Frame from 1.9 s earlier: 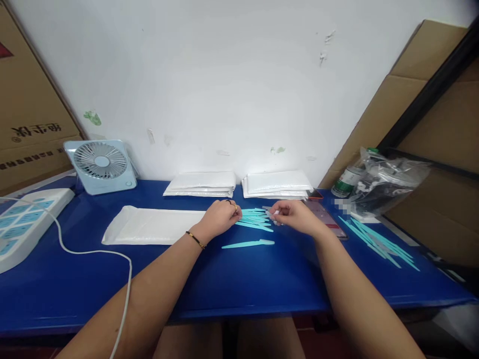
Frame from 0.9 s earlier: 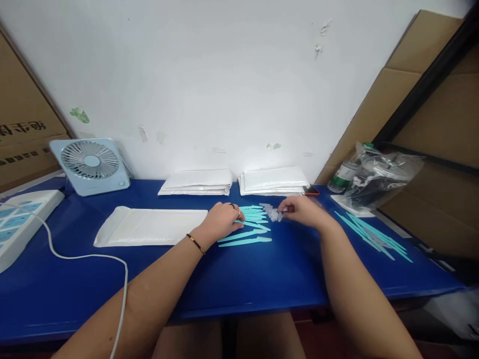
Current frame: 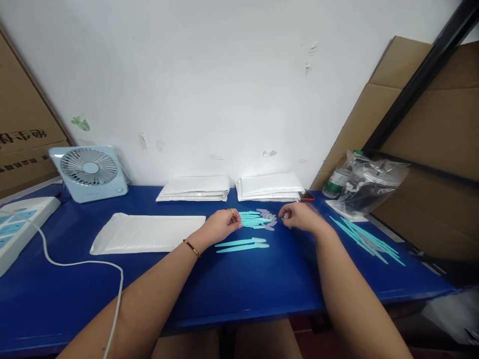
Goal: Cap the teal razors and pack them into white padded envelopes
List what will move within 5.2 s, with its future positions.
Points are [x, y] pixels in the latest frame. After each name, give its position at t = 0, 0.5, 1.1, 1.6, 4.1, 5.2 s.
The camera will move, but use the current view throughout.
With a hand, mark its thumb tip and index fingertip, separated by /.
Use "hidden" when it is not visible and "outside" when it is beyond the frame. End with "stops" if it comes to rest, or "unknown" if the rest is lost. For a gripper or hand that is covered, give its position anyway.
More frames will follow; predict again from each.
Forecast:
clear razor cap: [281, 216] [276, 204] [264, 213] [265, 212] hidden hidden
right hand: [288, 224]/[281, 221] [284, 203]/[287, 202] [269, 214]/[270, 213] [272, 212]/[273, 211] [315, 295]/[303, 279] [264, 229]/[264, 230]

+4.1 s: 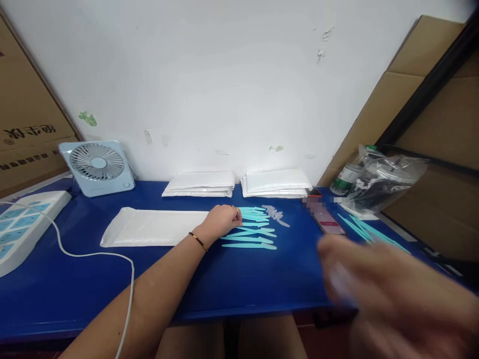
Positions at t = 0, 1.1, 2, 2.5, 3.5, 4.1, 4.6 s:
left hand: [240, 223]/[239, 224] [243, 219]/[238, 225] [239, 217]/[239, 216] [239, 214]/[238, 216] [249, 220]/[245, 221] [238, 216]/[238, 218] [238, 212]/[237, 215]
right hand: [326, 295]/[314, 278] [270, 226]/[269, 226] [281, 217]/[279, 219] [281, 209]/[278, 206] [276, 215]/[275, 219] [282, 212]/[279, 214] [282, 211]/[281, 212]

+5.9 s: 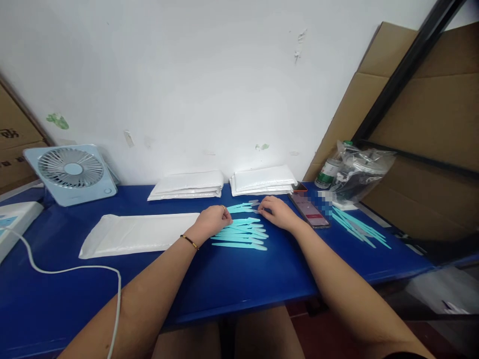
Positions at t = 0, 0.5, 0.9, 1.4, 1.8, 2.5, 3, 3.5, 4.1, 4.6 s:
left hand: [231, 221]/[229, 224] [230, 216]/[228, 219] [234, 219]/[235, 214] [234, 223]/[236, 226] [234, 224]/[237, 227] [248, 230]/[248, 215] [247, 229]/[245, 216] [243, 226]/[240, 208] [243, 233]/[240, 210] [242, 230]/[242, 210]
right hand: [261, 210]/[260, 213] [261, 214]/[260, 216] [269, 205]/[262, 203] [263, 220]/[260, 219] [254, 224]/[252, 222] [261, 208]/[259, 210] [258, 211]/[255, 211] [254, 198]/[246, 196] [257, 204]/[255, 205] [254, 207]/[251, 206]

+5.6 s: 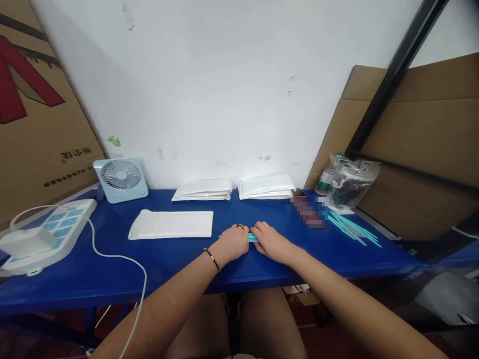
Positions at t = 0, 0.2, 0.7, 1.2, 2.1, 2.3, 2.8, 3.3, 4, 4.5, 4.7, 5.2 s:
white padded envelope: [173, 224] [173, 224] [173, 224] [173, 224] [201, 246] [207, 243] [219, 224] [222, 217] [215, 196] [231, 190] [228, 187] [260, 167]
bunch of teal razors: [252, 237] [252, 240] [250, 239] [245, 222] [262, 218] [265, 216] [259, 210] [254, 206] [215, 170] hidden hidden hidden
left hand: [247, 240]/[247, 237] [247, 246]/[247, 238] [245, 236]/[247, 228] [224, 196]/[233, 192] [215, 249]/[207, 227] [224, 243]/[207, 214] [231, 234]/[230, 203] [234, 226]/[236, 199] [221, 193]/[210, 172] [227, 193]/[226, 184] [227, 193]/[225, 185] [207, 190]/[201, 184]
right hand: [255, 242]/[250, 235] [256, 246]/[253, 237] [254, 238]/[251, 232] [254, 226]/[253, 225] [265, 224]/[269, 225] [270, 221]/[273, 221] [269, 214]/[268, 211] [261, 208]/[257, 207] [228, 174]/[216, 163] [216, 151]/[218, 150] [217, 156]/[221, 153] [278, 162]/[281, 169]

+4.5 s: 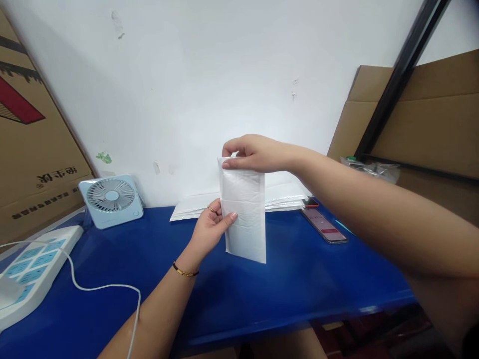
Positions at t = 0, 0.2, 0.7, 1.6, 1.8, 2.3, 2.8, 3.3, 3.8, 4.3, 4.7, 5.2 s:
white padded envelope: [244, 211] [240, 208] [268, 177] [272, 190] stops
white padded envelope: [193, 204] [193, 204] [193, 204] [225, 224] [233, 227] [244, 209] [229, 187] [194, 152] [170, 240] [176, 240] stops
bunch of teal razors: hidden hidden hidden hidden hidden [267, 236] [252, 241] [252, 242] [254, 241] [265, 250] stops
left hand: [238, 215]/[236, 202] [238, 214]/[234, 203] [211, 208]/[203, 201] [205, 209]/[209, 208] [214, 205]/[207, 199] [238, 173]/[226, 164] [235, 145]/[225, 138] [201, 101]/[195, 99] [223, 245]/[217, 211] [264, 266]/[260, 235] [252, 236]/[248, 238] [250, 235]/[248, 233]
right hand: [225, 166]/[225, 164] [226, 172]/[229, 167] [287, 171]/[290, 178] [262, 234]/[250, 233] [265, 247]/[258, 220] [267, 258]/[258, 216] [257, 249]/[251, 226] [257, 254]/[251, 226] [258, 257]/[251, 226] [272, 230]/[269, 227] [266, 236]/[266, 234] [270, 236]/[270, 233]

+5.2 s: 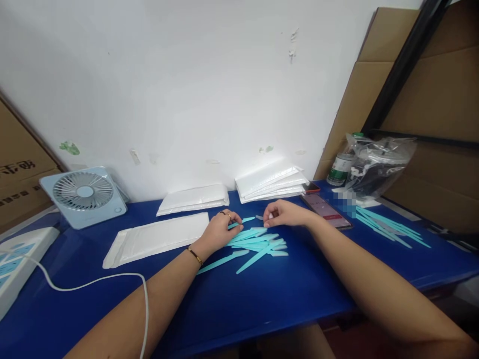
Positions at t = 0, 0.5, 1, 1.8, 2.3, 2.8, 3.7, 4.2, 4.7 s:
left hand: [243, 227]/[242, 225] [244, 222]/[240, 228] [238, 224]/[237, 220] [240, 226]/[238, 226] [247, 233]/[243, 232] [243, 231]/[240, 225] [239, 228]/[234, 226] [238, 230]/[234, 232] [258, 252]/[247, 249]
right hand: [265, 227]/[266, 224] [270, 226]/[271, 223] [264, 221]/[266, 217] [267, 219]/[269, 218] [262, 233]/[264, 231] [265, 223]/[265, 223] [270, 223]/[271, 218] [268, 226]/[271, 222] [280, 253]/[281, 247]

